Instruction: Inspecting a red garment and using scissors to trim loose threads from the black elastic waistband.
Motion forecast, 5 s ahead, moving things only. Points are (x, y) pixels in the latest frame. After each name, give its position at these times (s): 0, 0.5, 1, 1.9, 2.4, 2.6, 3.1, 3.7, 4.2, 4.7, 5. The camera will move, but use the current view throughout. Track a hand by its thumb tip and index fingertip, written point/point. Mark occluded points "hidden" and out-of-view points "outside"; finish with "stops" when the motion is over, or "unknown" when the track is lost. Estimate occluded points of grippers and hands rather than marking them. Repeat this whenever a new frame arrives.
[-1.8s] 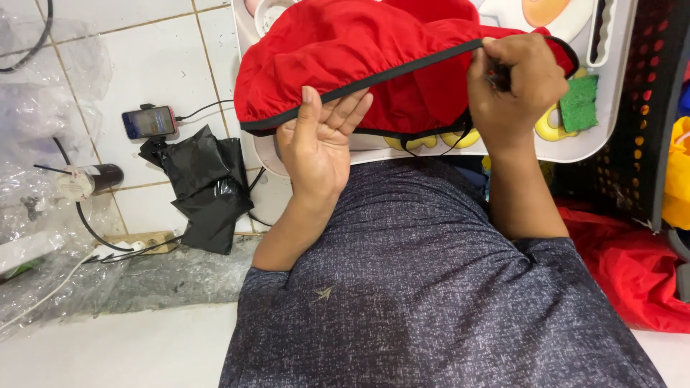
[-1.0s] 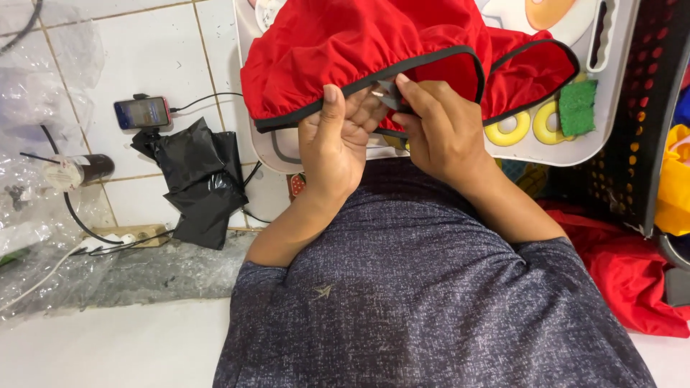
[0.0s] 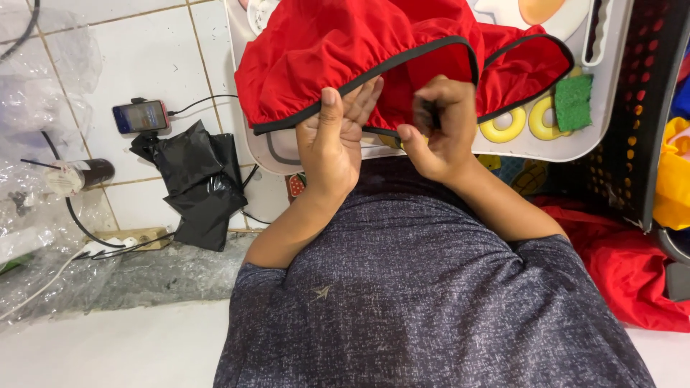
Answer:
red garment with black elastic trim: (377, 52) (366, 59) (363, 40) (364, 53) (361, 52) (358, 52) (375, 47) (335, 43) (337, 53) (329, 58) (339, 61)
small black thread snips: (431, 112) (418, 35) (463, 69) (481, 99) (473, 103) (462, 102) (400, 125) (470, 99) (468, 115) (500, 108) (487, 99)
left hand: (329, 93)/(360, 73) (239, 90)/(262, 60) (323, 85)/(346, 98) (291, 97)/(327, 100) (312, 95)/(332, 123) (322, 96)/(347, 125) (346, 93)/(335, 140) (266, 85)/(272, 61) (317, 91)/(327, 89) (286, 98)/(290, 72) (346, 102)/(345, 102)
right hand: (398, 122)/(418, 88) (402, 25)/(408, 4) (446, 66)/(443, 32) (456, 64)/(458, 68) (444, 73)/(450, 73) (424, 80)/(434, 74) (389, 88)/(391, 84) (450, 74)/(461, 62) (456, 65)/(459, 73) (480, 57)/(488, 72) (454, 69)/(461, 65)

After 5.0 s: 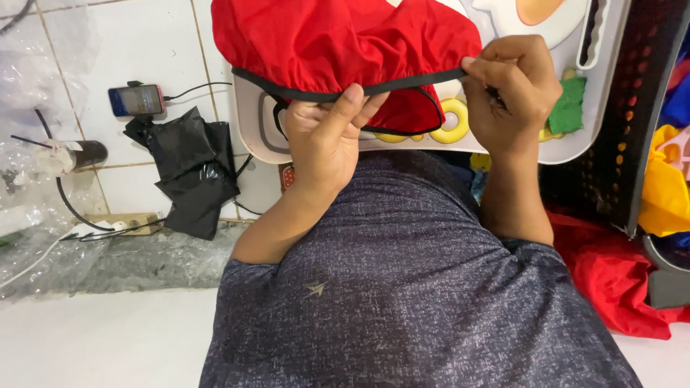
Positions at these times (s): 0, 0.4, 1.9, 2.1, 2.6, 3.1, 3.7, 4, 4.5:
red garment with black elastic trim: (347, 52) (344, 54) (369, 51) (369, 50) (380, 42) (382, 45) stops
small black thread snips: (495, 99) (430, 141) (505, 85) (471, 93) (432, 139) (439, 123) (473, 102) (479, 100) (491, 94)
left hand: (353, 94)/(352, 94) (376, 109)/(372, 122) (329, 105)/(330, 103) (350, 95)/(357, 87) (367, 100)/(379, 100) (323, 98)/(335, 102) (282, 89)/(301, 99) (279, 87)/(299, 100) (265, 78)/(285, 94)
right hand: (462, 66)/(470, 63) (410, 97)/(409, 96) (473, 68)/(474, 62) (454, 74)/(452, 64) (435, 107)/(415, 96) (440, 85)/(423, 87) (479, 60)/(470, 66) (485, 57)/(475, 65) (498, 49)/(487, 61)

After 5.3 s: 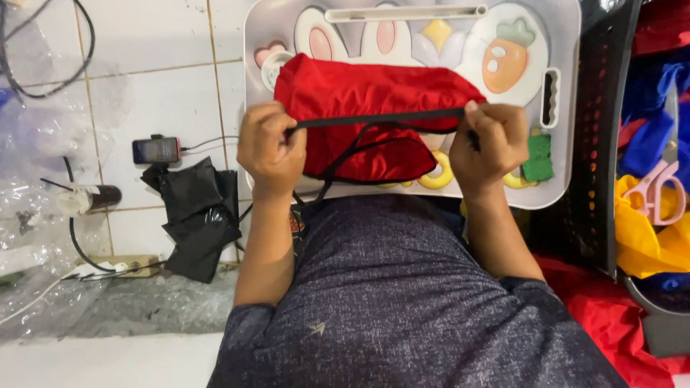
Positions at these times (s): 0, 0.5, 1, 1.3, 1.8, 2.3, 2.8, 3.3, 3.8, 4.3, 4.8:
red garment with black elastic trim: (369, 106) (365, 99) (363, 101) (372, 97) (392, 99) (399, 102) (392, 102) (380, 104) stops
small black thread snips: (473, 139) (490, 133) (464, 122) (429, 157) (447, 141) (466, 135) (478, 129) (445, 143) (423, 158) (428, 149) (425, 152)
left hand: (289, 107)/(296, 126) (282, 117)/(274, 127) (308, 116)/(298, 123) (335, 120)/(330, 127) (364, 148)/(357, 119) (366, 162)/(343, 132) (357, 153)/(340, 129) (358, 149)/(341, 125) (365, 150)/(360, 135) (377, 153)/(368, 126) (364, 147)/(359, 128)
right hand: (476, 102)/(468, 113) (485, 93)/(484, 110) (436, 119)/(450, 93) (387, 139)/(410, 124) (429, 124)/(429, 112) (444, 110)/(448, 103) (452, 98)/(461, 99) (410, 120)/(422, 103) (393, 139)/(392, 132) (392, 134)/(394, 127) (387, 136)/(390, 130)

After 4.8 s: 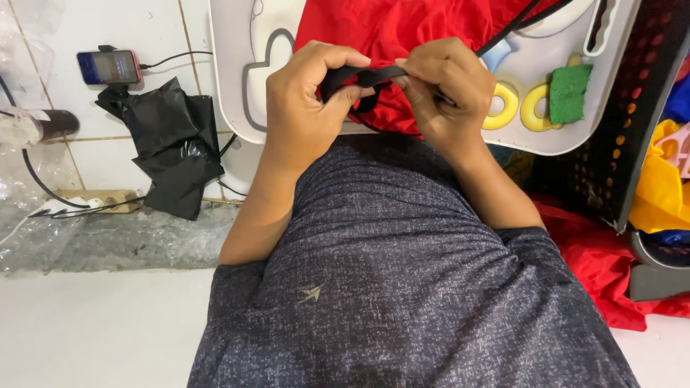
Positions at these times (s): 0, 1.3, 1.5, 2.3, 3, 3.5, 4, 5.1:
red garment with black elastic trim: (394, 34) (391, 39) (385, 39) (378, 39) (380, 41) (383, 43) (379, 43) (376, 43)
small black thread snips: (442, 98) (444, 79) (426, 79) (414, 81) (440, 82) (425, 108) (427, 91) (422, 87)
left hand: (366, 90)/(363, 64) (372, 84)/(357, 82) (360, 87)/(359, 79) (354, 84)/(354, 70) (366, 94)/(347, 61) (357, 83)/(362, 82) (371, 95)/(377, 86) (361, 89)/(362, 80)
right hand: (395, 75)/(401, 68) (420, 89)/(426, 56) (408, 88)/(420, 34) (404, 90)/(412, 58) (425, 89)/(433, 59) (389, 107)/(393, 96) (393, 95)/(402, 72) (406, 98)/(413, 68)

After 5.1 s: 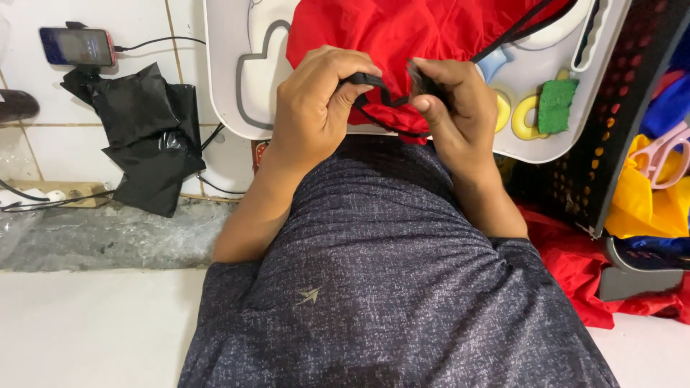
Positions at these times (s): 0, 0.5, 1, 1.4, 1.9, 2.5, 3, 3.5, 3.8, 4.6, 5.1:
small black thread snips: (428, 86) (404, 99) (404, 100) (404, 99) (417, 98) (400, 103) (425, 106) (441, 96) (433, 93) (484, 89) (422, 111)
left hand: (370, 85)/(373, 76) (371, 86)/(375, 79) (374, 91)/(375, 83) (373, 89)/(377, 85) (375, 87)/(374, 82) (377, 93)/(380, 88) (389, 99)/(395, 75) (386, 108)/(395, 58) (387, 100)/(385, 69) (366, 84)/(367, 76) (381, 94)/(380, 84)
right hand: (412, 97)/(420, 67) (389, 114)/(398, 84) (389, 112)/(398, 86) (389, 111)/(396, 85) (402, 110)/(411, 82) (391, 116)/(400, 90) (392, 95)/(400, 83) (414, 88)/(418, 85) (383, 114)/(414, 77) (463, 62)/(472, 53) (398, 96)/(395, 73)

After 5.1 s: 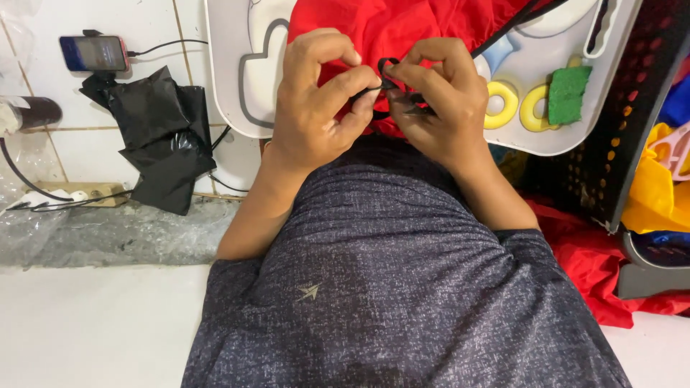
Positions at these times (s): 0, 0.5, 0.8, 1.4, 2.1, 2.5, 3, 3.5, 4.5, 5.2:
small black thread snips: (420, 108) (427, 106) (432, 102) (432, 96) (414, 98) (408, 100) (406, 99) (411, 98) (447, 99) (419, 80)
left hand: (376, 92)/(374, 81) (322, 71)/(319, 62) (374, 75)/(380, 57) (396, 92)/(386, 78) (381, 89)/(379, 82) (384, 89)/(381, 84) (382, 91)/(380, 86) (378, 89)/(375, 84) (372, 92)/(366, 91) (357, 81)/(359, 83)
right hand: (397, 93)/(391, 70) (408, 78)/(411, 74) (399, 81)/(410, 76) (388, 95)/(397, 91) (396, 110)/(410, 81) (390, 116)/(405, 90) (391, 110)/(407, 90) (392, 110)/(408, 89) (404, 102)/(412, 80) (407, 91)/(416, 59)

